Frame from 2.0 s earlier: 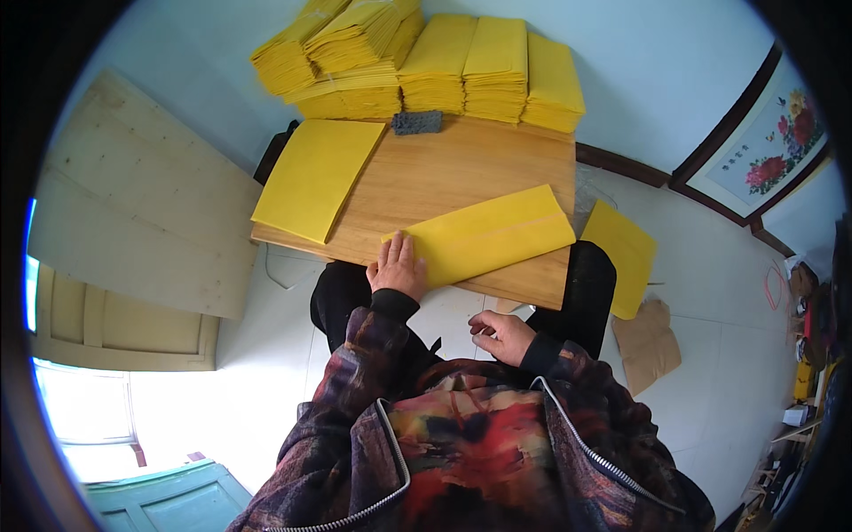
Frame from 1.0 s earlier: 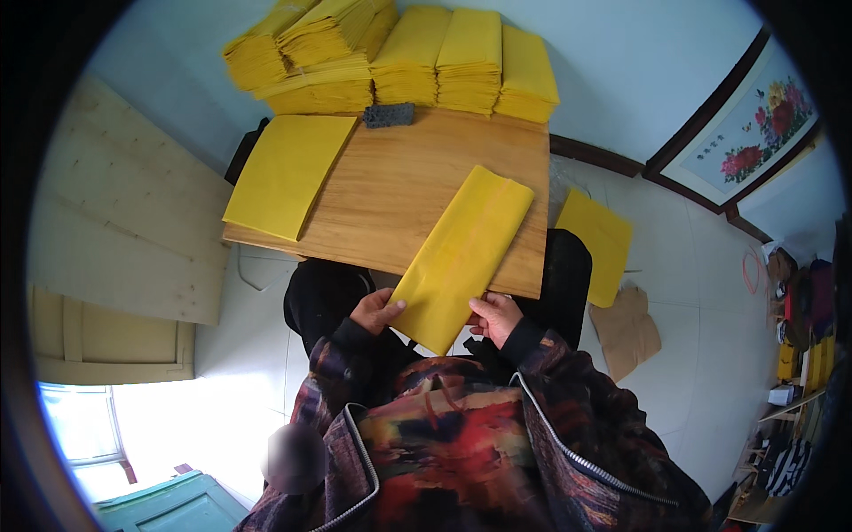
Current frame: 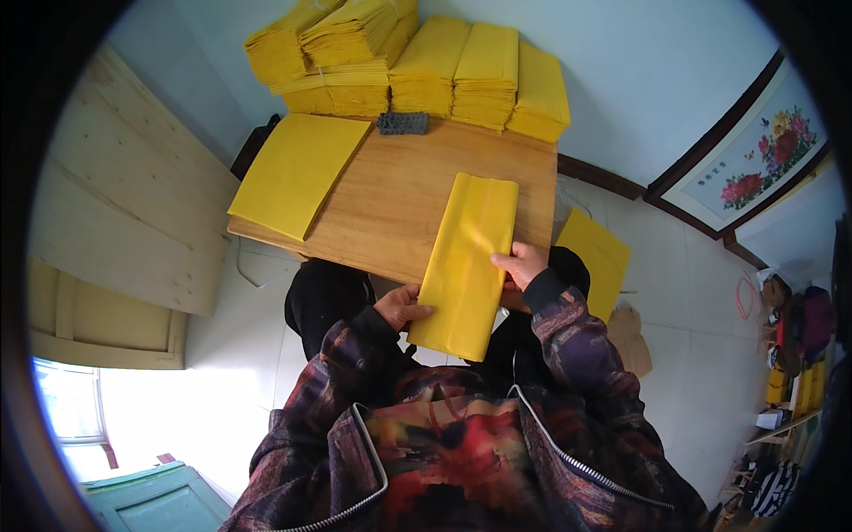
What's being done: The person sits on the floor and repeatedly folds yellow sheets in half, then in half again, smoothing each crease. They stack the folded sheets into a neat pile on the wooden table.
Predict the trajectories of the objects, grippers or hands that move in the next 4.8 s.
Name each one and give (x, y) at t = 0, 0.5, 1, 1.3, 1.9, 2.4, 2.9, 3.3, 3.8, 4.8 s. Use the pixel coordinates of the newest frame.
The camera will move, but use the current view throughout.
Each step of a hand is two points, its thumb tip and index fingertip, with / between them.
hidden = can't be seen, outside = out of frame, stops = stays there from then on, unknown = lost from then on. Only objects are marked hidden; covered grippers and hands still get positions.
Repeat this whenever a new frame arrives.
folded yellow paper bundle: (467, 265) (475, 199) (478, 172) (473, 157) (466, 179) (448, 233) (450, 210) stops
left hand: (433, 308)/(442, 292) (455, 207)/(457, 196) (461, 181)/(464, 166) (454, 172)/(458, 156) (444, 189)/(444, 180) (429, 230)/(437, 219) (430, 193)/(433, 169) (438, 245)/(427, 206) (410, 229)/(400, 201) (402, 230)/(398, 203)
right hand: (490, 254)/(490, 255) (503, 231)/(498, 214) (501, 194)/(498, 178) (499, 192)/(498, 176) (474, 218)/(471, 211) (434, 265)/(423, 272) (472, 250)/(472, 240) (458, 215)/(456, 189) (416, 222)/(418, 197) (430, 233)/(433, 202)

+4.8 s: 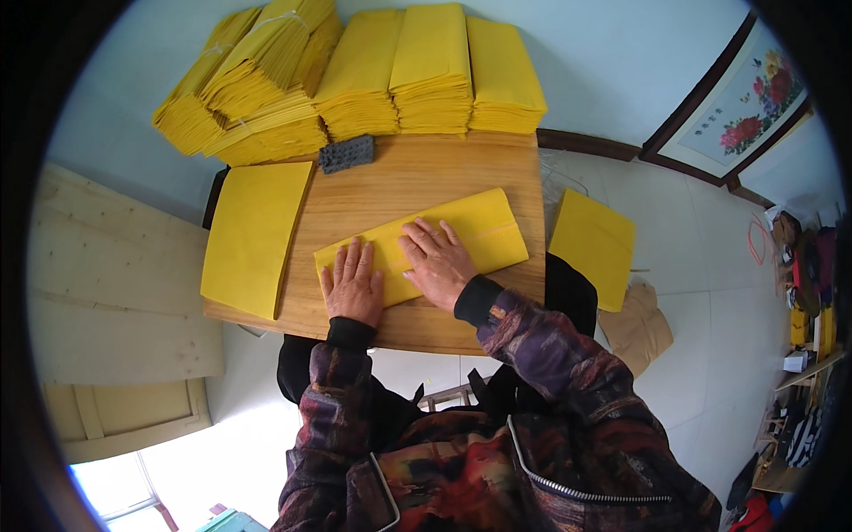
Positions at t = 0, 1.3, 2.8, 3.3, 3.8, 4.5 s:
left hand: (378, 275)/(366, 245) (371, 263)/(346, 236) (369, 260)/(343, 234) (368, 264)/(342, 237) (436, 255)/(403, 222) (359, 271)/(331, 243)
right hand: (407, 274)/(403, 239) (464, 235)/(481, 194) (407, 263)/(411, 224) (457, 233)/(467, 194) (463, 230)/(471, 191) (362, 276)/(361, 240)

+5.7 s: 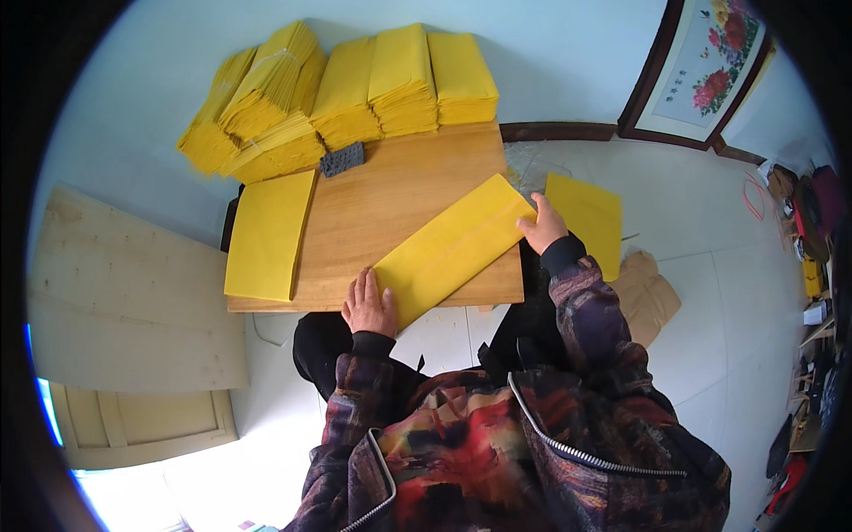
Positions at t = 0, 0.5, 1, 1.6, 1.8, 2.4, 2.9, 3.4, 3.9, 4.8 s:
folded yellow paper bundle: (450, 249) (461, 258) (461, 262) (440, 273) (438, 271) (438, 273) (432, 281) (471, 139) (470, 64) (459, 72)
left hand: (390, 292)/(369, 271) (396, 312)/(396, 312) (423, 328)/(420, 310) (362, 228)/(357, 215) (353, 232)/(352, 230) (443, 323)/(447, 314) (431, 336)/(428, 311) (457, 203)/(454, 172) (463, 85)/(451, 77) (447, 89)/(433, 76)
right hand: (519, 219)/(534, 194) (510, 186)/(514, 180) (509, 190)/(508, 186) (508, 326)/(502, 318) (485, 342)/(477, 339) (514, 315)/(506, 313) (476, 325)/(473, 312) (512, 208)/(508, 192) (499, 82)/(494, 77) (479, 90)/(478, 87)

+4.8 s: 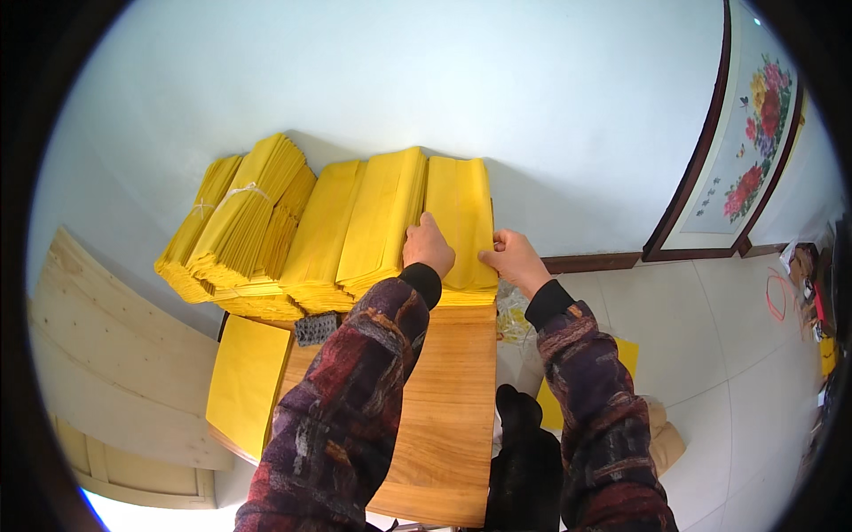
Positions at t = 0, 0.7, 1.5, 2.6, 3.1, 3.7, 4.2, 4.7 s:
left hand: (443, 246)/(429, 224) (452, 216)/(438, 207) (431, 192)/(436, 199) (472, 245)/(452, 214) (489, 298)/(489, 249) (486, 303)/(493, 247) (485, 301)/(482, 244) (487, 305)/(488, 258)
right hand: (481, 252)/(482, 243) (480, 239)/(486, 226) (475, 198)/(472, 199) (485, 198)/(480, 205) (486, 200)/(477, 203) (485, 199)/(476, 203) (483, 198)/(476, 203) (478, 204)/(488, 193)

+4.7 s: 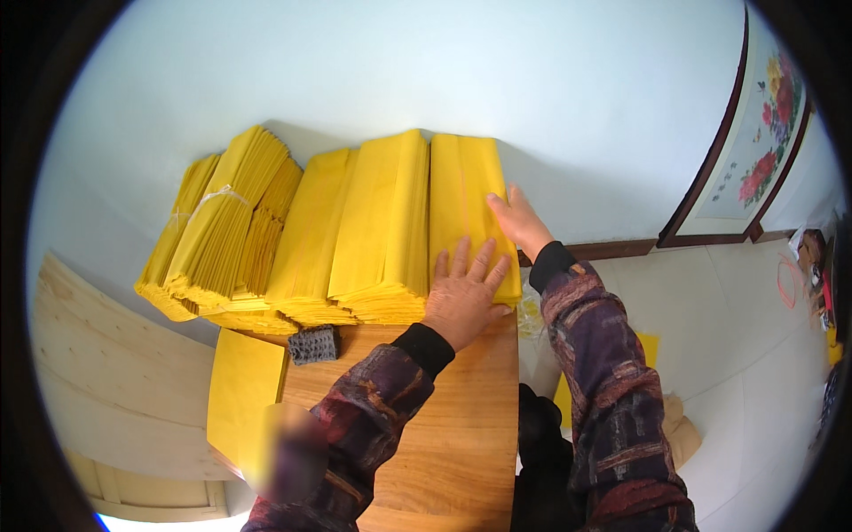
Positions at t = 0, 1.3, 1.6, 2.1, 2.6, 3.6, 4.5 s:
folded yellow paper bundle: (469, 210) (465, 232) (460, 232) (333, 235) stops
left hand: (504, 310)/(503, 257) (515, 298)/(516, 260) (511, 297)/(512, 259) (465, 396)/(472, 351) (375, 525)/(361, 503) (377, 515)/(365, 497) (268, 471)/(259, 464)
right hand: (489, 193)/(499, 180) (452, 179)/(457, 159) (450, 181)/(456, 161) (540, 292)/(539, 278) (464, 470)/(460, 452) (463, 467)/(458, 446) (438, 466)/(428, 447)

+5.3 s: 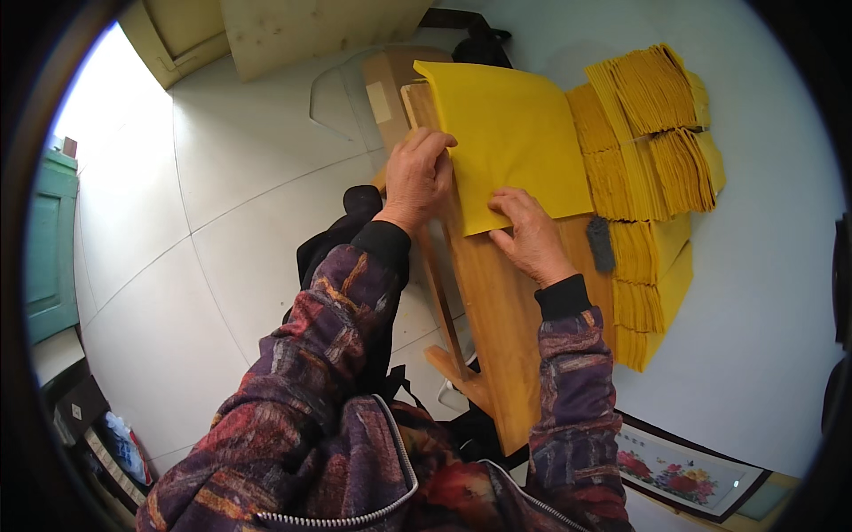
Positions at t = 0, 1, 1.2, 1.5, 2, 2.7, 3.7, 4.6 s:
left hand: (440, 153)/(450, 146) (458, 144)/(470, 145) (461, 151)/(476, 152) (460, 151)/(475, 151) (461, 151)/(473, 150) (464, 175)/(468, 166) (467, 167)/(462, 165) (465, 168)/(459, 166)
right hand: (496, 231)/(495, 205) (582, 249)/(592, 236) (510, 243)/(512, 220) (505, 231)/(506, 222) (508, 226)/(509, 225) (517, 211)/(528, 219) (507, 228)/(509, 220) (512, 215)/(527, 195)

